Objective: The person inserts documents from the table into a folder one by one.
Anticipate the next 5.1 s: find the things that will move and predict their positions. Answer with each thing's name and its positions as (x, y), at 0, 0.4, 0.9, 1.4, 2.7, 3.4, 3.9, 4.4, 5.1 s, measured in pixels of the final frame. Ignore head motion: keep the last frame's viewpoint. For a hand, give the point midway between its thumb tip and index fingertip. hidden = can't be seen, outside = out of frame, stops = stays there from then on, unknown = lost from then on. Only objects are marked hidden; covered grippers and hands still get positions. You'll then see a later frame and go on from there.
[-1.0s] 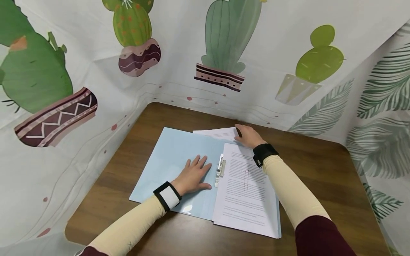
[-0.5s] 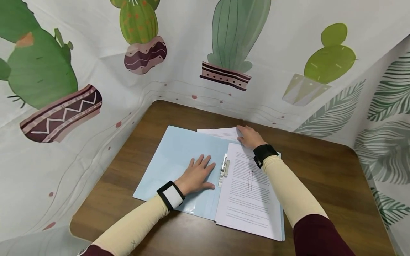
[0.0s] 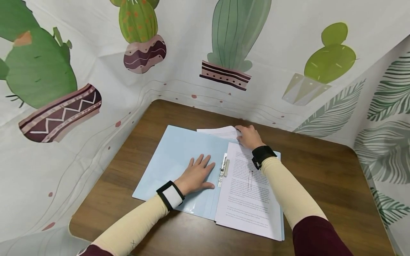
printed white document: (223, 133) (226, 132) (225, 132) (226, 132) (243, 120) (269, 104) (297, 110) (304, 137) (273, 173)
right hand: (234, 132) (237, 125) (237, 130) (238, 128) (260, 99) (304, 81) (344, 91) (349, 120) (298, 146)

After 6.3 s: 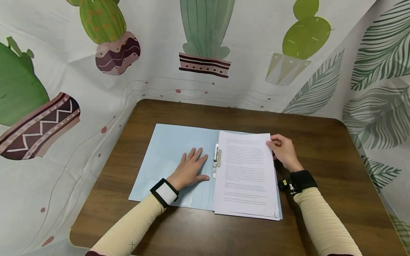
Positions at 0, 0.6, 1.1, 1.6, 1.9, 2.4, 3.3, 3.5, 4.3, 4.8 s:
right hand: (264, 140) (265, 139) (256, 147) unknown

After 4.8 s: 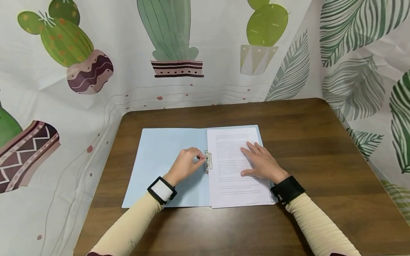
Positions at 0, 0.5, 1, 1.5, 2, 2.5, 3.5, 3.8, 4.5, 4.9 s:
left hand: (202, 159) (202, 165) (204, 167) (205, 160) (204, 160) (203, 161) (167, 151) (140, 157) (134, 149) (164, 133)

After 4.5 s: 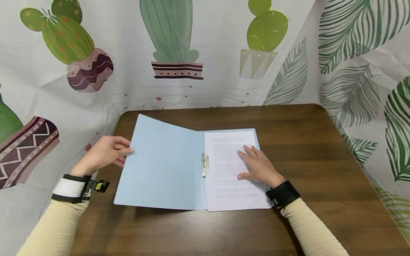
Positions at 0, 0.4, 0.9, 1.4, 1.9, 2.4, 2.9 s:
light blue folder with metal clip: (196, 168) (205, 167) (226, 163) (233, 166) (233, 170) stops
left hand: (131, 148) (163, 133) (221, 145) (235, 161) (236, 168) (235, 171) unknown

